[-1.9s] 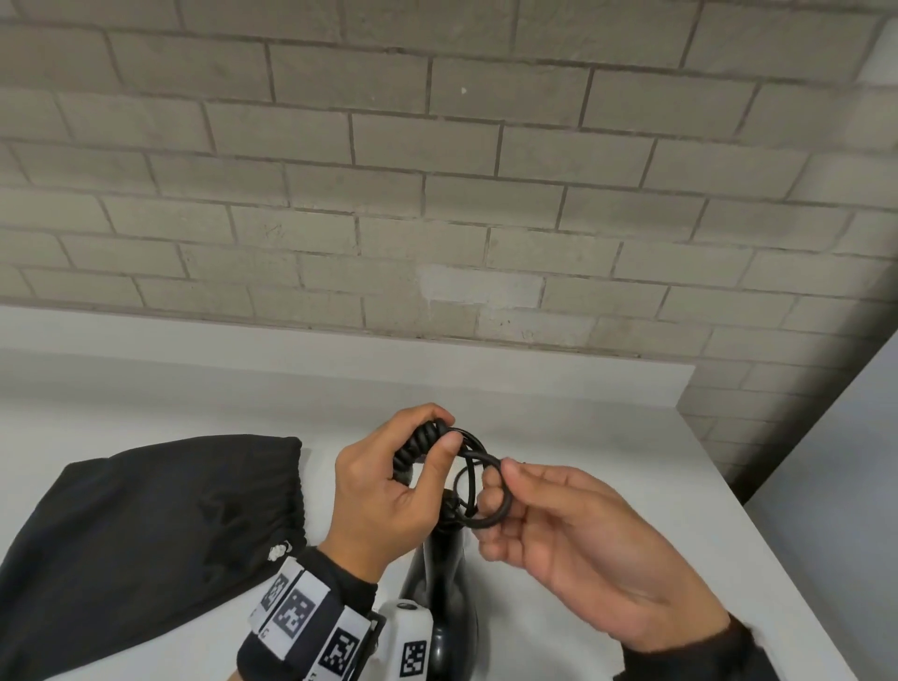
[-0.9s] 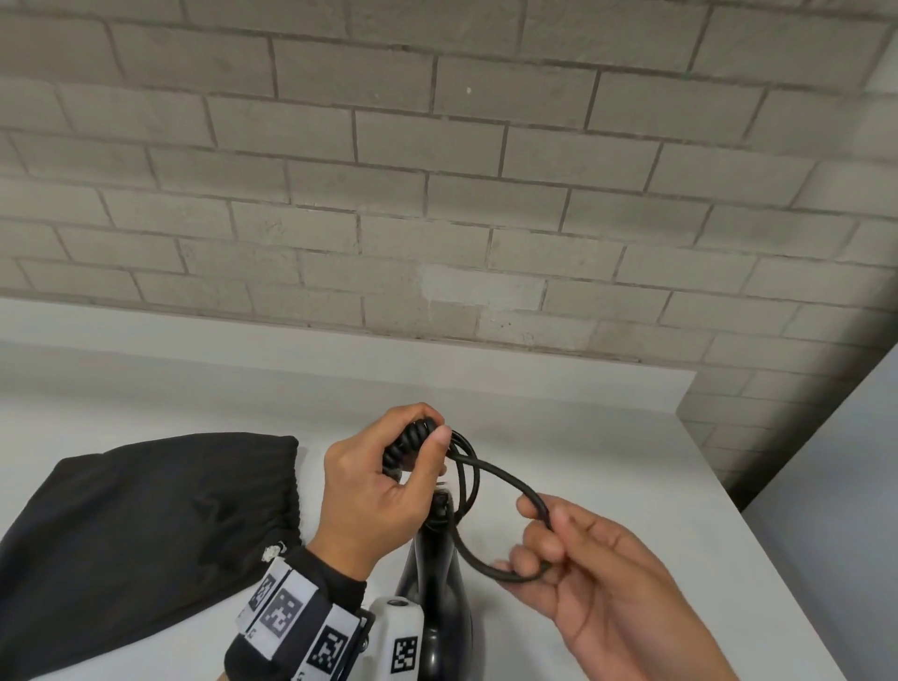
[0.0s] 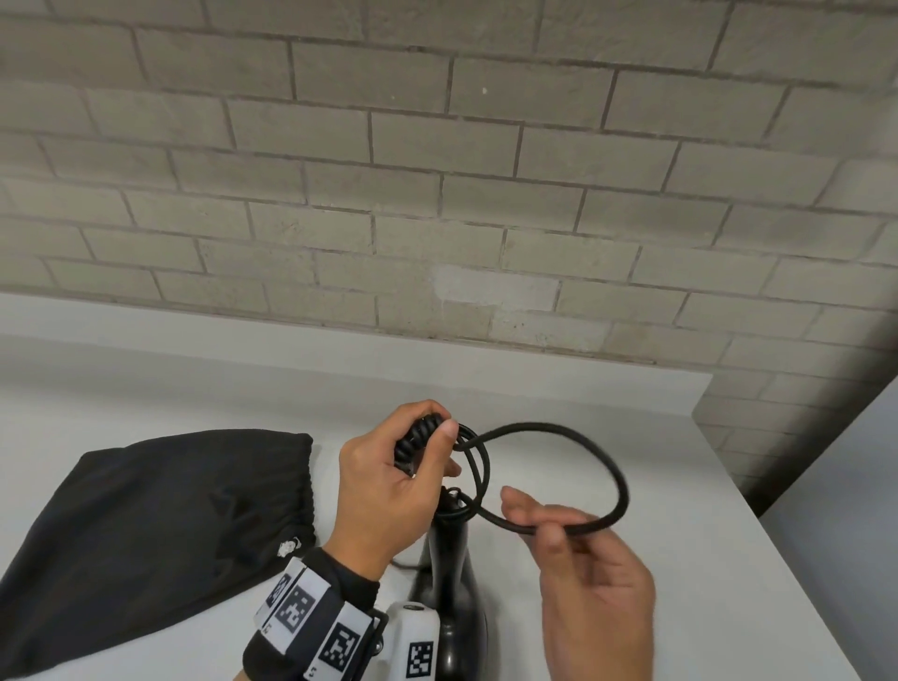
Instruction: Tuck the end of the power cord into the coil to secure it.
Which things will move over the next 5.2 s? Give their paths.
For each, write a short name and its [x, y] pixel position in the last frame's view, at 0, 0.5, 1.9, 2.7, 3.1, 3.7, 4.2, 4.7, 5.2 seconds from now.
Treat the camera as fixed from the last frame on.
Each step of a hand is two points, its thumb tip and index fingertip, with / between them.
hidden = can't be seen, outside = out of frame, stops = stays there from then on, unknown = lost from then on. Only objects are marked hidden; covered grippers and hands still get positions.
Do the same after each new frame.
black hair dryer with coiled power cord: [449, 541] [443, 538] [462, 543] [453, 545] [455, 551] [461, 584] [457, 574] [458, 553] [450, 544]
left hand: [448, 423]/[451, 421] [442, 421]/[442, 416] [466, 435]/[472, 427] [461, 440]/[464, 432] [462, 437]/[465, 431] [503, 501]/[486, 467] [477, 467]/[469, 454] [488, 442]/[480, 430] [458, 420]/[461, 426]
right hand: [534, 537]/[519, 522] [622, 527]/[631, 499] [595, 586]/[549, 579] [560, 586]/[550, 605] [509, 526]/[513, 485] [521, 421]/[508, 421] [505, 453]/[471, 472] [473, 500]/[477, 497] [466, 487]/[488, 439]

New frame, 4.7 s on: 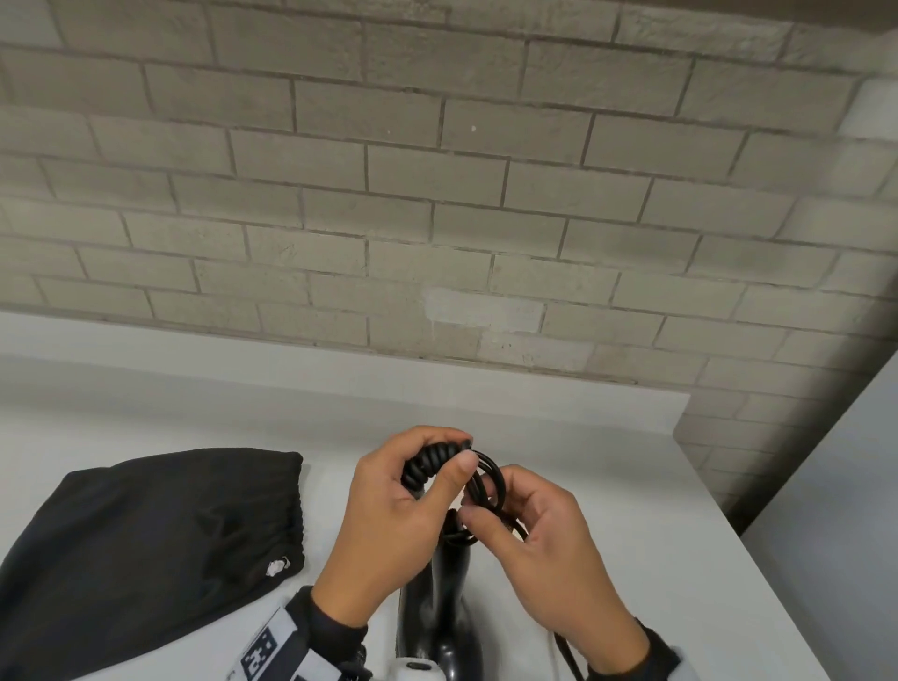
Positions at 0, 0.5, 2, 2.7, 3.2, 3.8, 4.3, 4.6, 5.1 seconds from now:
left hand: [477, 454]/[470, 443] [449, 434]/[452, 440] [477, 454]/[466, 434] [479, 456]/[468, 435] [468, 449]/[457, 429] [477, 448]/[468, 435] [461, 449]/[453, 429] [473, 449]/[457, 430] [463, 450]/[453, 435]
right hand: [463, 512]/[467, 508] [456, 498]/[478, 452] [502, 501]/[498, 495] [605, 521]/[536, 491] [455, 556]/[478, 505] [559, 448]/[545, 443] [682, 479]/[664, 474] [578, 522]/[587, 502] [523, 531]/[501, 538]

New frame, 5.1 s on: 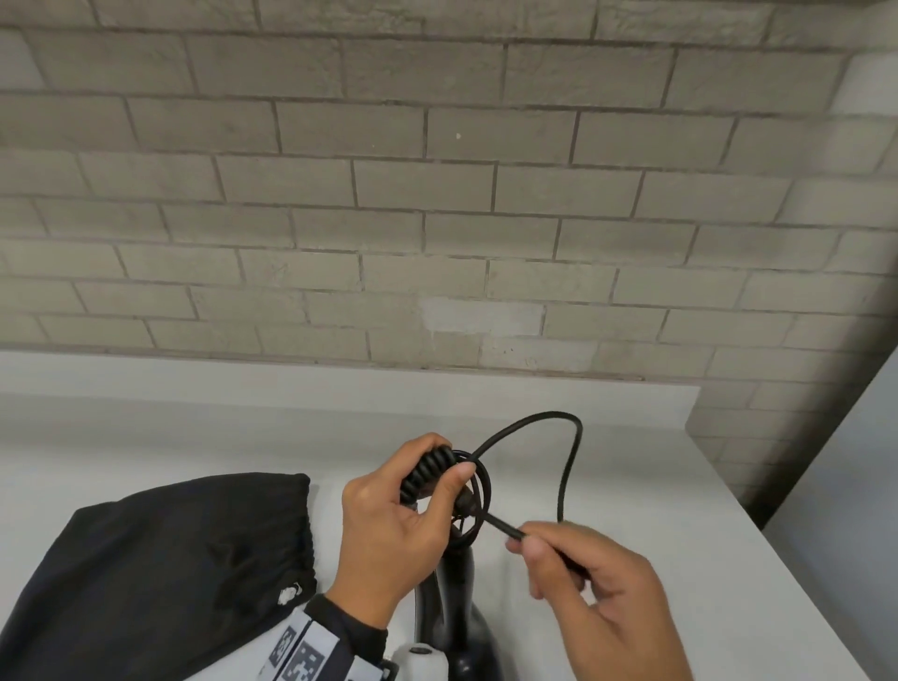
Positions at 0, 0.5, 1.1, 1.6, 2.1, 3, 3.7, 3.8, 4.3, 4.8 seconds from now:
black hair dryer with coiled power cord: [456, 569] [476, 575] [466, 580] [462, 593] [456, 589] [458, 561] [467, 573] [466, 571] [475, 567] [474, 567]
left hand: [466, 468]/[455, 452] [498, 480]/[487, 459] [489, 481]/[477, 461] [499, 511]/[474, 474] [465, 484]/[460, 467] [458, 461]/[452, 437] [461, 459]/[450, 445] [458, 459]/[451, 443] [497, 480]/[482, 432] [491, 465]/[478, 446]
right hand: [531, 552]/[510, 560] [583, 591]/[557, 587] [592, 549]/[589, 500] [527, 453]/[528, 446] [470, 509]/[461, 481] [465, 514]/[481, 465] [467, 508]/[499, 464] [475, 508]/[502, 465] [519, 464]/[521, 477] [477, 532]/[487, 509]

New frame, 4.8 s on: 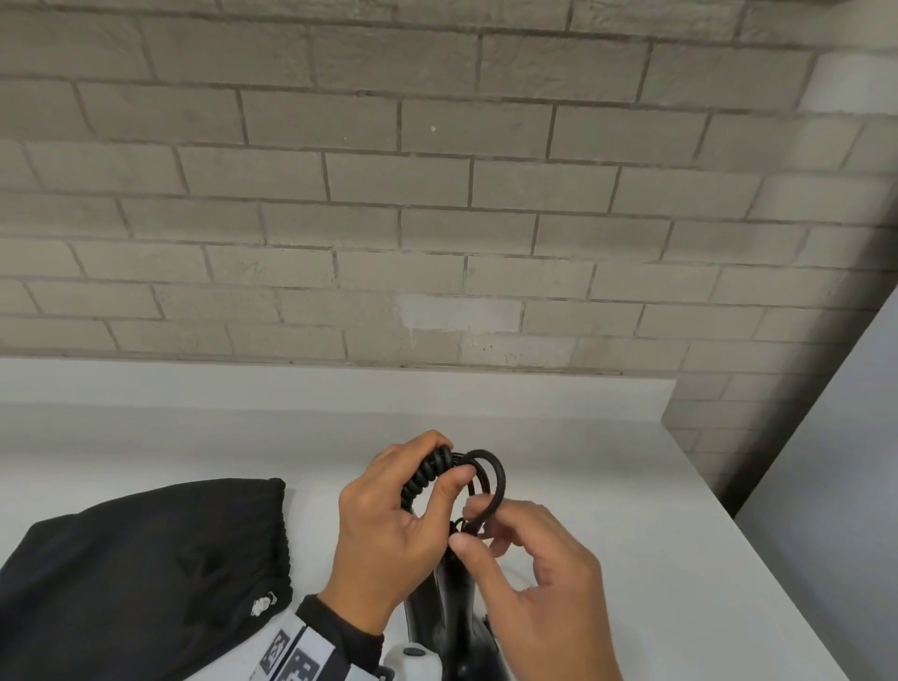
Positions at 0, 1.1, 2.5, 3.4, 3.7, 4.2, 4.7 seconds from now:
black hair dryer with coiled power cord: [449, 576] [437, 592] [447, 592] [453, 605] [446, 604] [444, 593] [446, 586]
left hand: [466, 469]/[454, 449] [463, 470]/[449, 459] [471, 494]/[458, 478] [461, 503]/[461, 501] [448, 501]/[447, 492] [447, 475]/[437, 464] [436, 463]/[430, 457]
right hand: [453, 539]/[463, 515] [448, 578]/[455, 541] [515, 654]/[522, 664] [496, 492]/[493, 430] [475, 504]/[453, 464] [441, 549]/[468, 472] [442, 536]/[475, 473]

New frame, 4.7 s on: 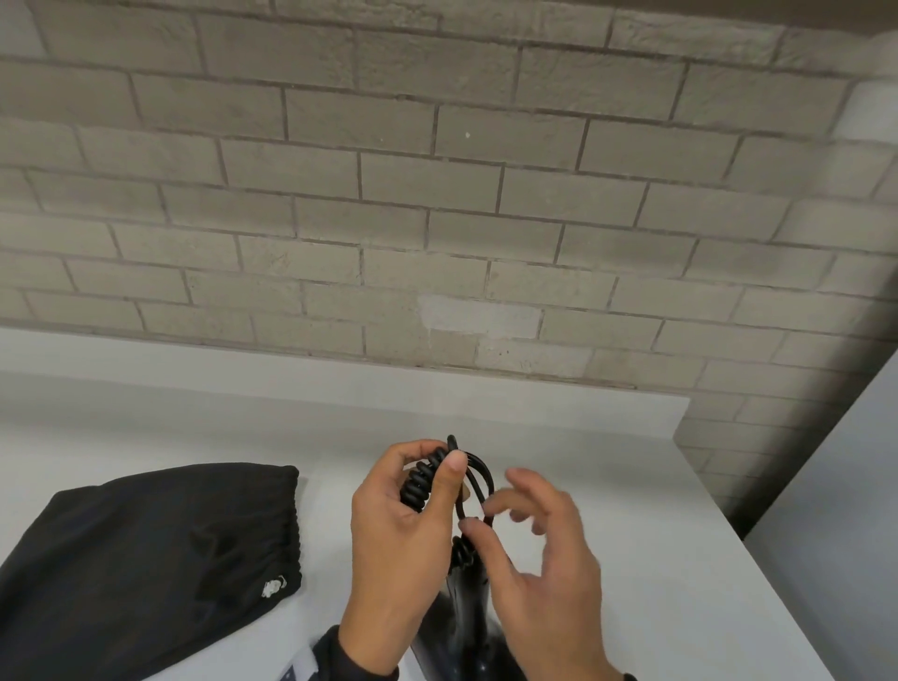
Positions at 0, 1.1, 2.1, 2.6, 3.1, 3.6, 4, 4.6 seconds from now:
black hair dryer with coiled power cord: [464, 576] [469, 581] [472, 576] [475, 584] [468, 581] [483, 586] [479, 588] [491, 617]
left hand: [461, 457]/[453, 451] [469, 463]/[468, 448] [470, 466]/[472, 464] [491, 464]/[487, 459] [465, 460]/[470, 457] [486, 472]/[488, 468] [485, 476]/[485, 465] [522, 539]/[512, 506]
right hand: [461, 529]/[498, 469] [593, 478]/[526, 455] [643, 513]/[624, 519] [490, 590]/[494, 567] [572, 612]/[616, 654] [515, 647]/[545, 665] [514, 584]/[510, 570] [540, 471]/[542, 460]

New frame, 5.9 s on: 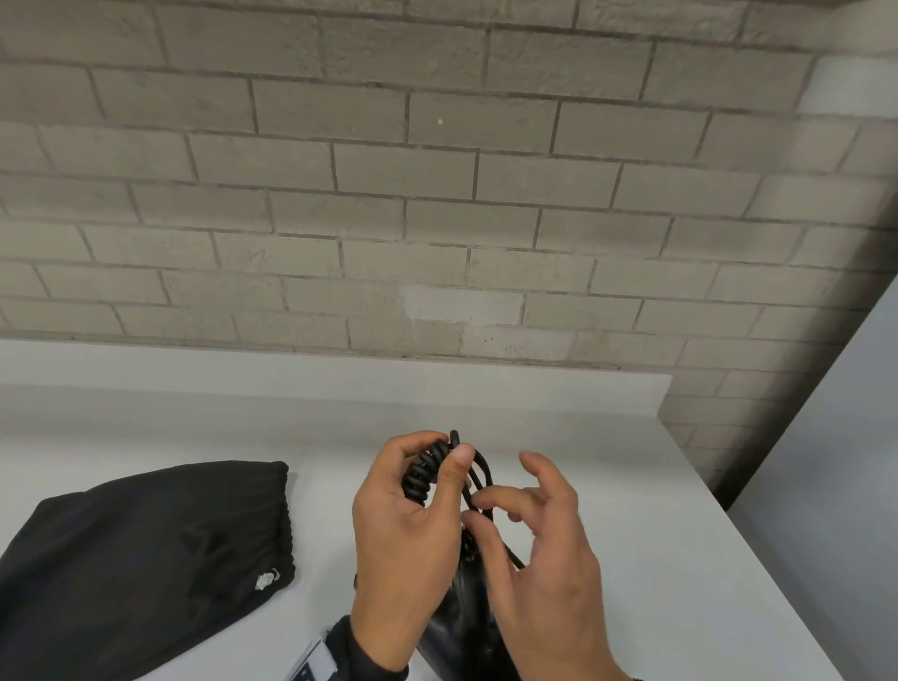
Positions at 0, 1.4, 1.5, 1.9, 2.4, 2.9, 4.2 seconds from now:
left hand: [471, 455]/[457, 443] [479, 448]/[477, 443] [477, 446]/[476, 445] [465, 444]/[466, 447] [465, 447]/[464, 452] [460, 445]/[457, 449] [466, 462]/[465, 460]
right hand: [460, 523]/[511, 457] [489, 488]/[496, 462] [457, 550]/[490, 480] [506, 539]/[502, 527] [585, 497]/[583, 492] [477, 559]/[463, 562] [518, 501]/[506, 496]

